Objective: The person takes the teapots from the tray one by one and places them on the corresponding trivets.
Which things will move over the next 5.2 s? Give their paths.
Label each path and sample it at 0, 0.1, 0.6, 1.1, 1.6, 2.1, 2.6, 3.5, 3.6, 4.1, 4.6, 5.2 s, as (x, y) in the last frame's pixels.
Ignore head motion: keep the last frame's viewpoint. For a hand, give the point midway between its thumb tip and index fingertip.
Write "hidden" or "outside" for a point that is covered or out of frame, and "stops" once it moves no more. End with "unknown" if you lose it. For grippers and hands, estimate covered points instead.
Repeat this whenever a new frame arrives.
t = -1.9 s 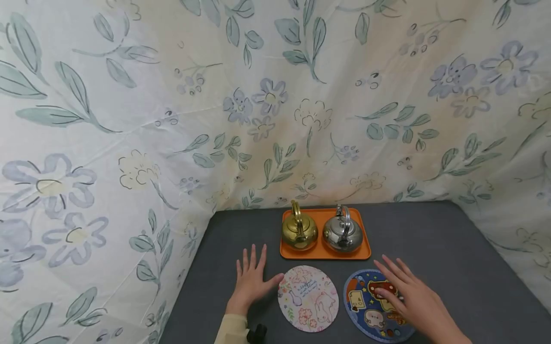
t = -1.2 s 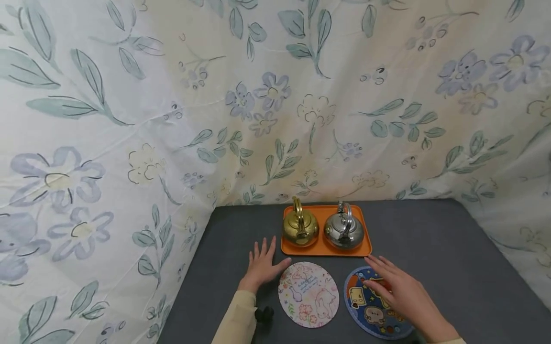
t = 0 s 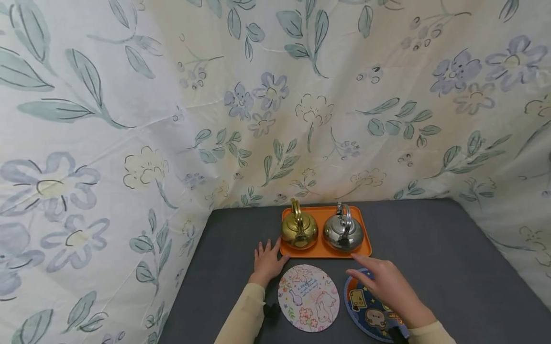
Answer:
gold teapot: (300, 229) (300, 229) (300, 229) (300, 229) (300, 229) (300, 229) (300, 229) (298, 227) (298, 227) (299, 224) (302, 227) (300, 244)
right hand: (351, 264) (350, 263) (346, 251) (335, 243) (324, 234) (316, 218) (304, 216) (299, 214) (299, 214) (302, 211) (310, 214) (309, 232)

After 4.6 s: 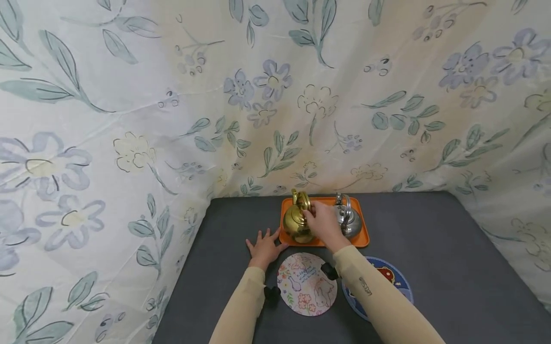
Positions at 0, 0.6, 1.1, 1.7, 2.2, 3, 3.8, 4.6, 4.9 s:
gold teapot: (299, 222) (296, 237) (298, 252) (302, 265) (302, 271) stops
right hand: (307, 208) (305, 225) (307, 241) (311, 256) (309, 262) (326, 234) (351, 203) (346, 207) (346, 208)

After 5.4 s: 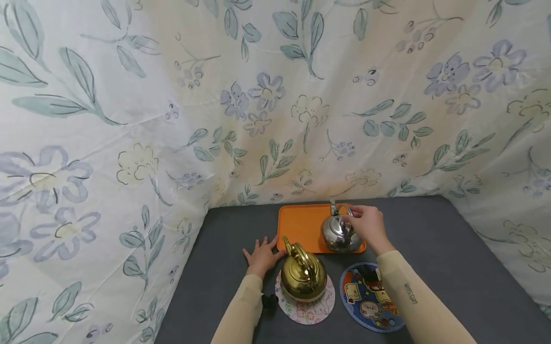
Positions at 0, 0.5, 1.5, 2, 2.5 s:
silver teapot: (342, 232) (351, 242) (369, 272) (372, 281) (374, 280)
right hand: (349, 212) (360, 221) (380, 252) (383, 262) (382, 263)

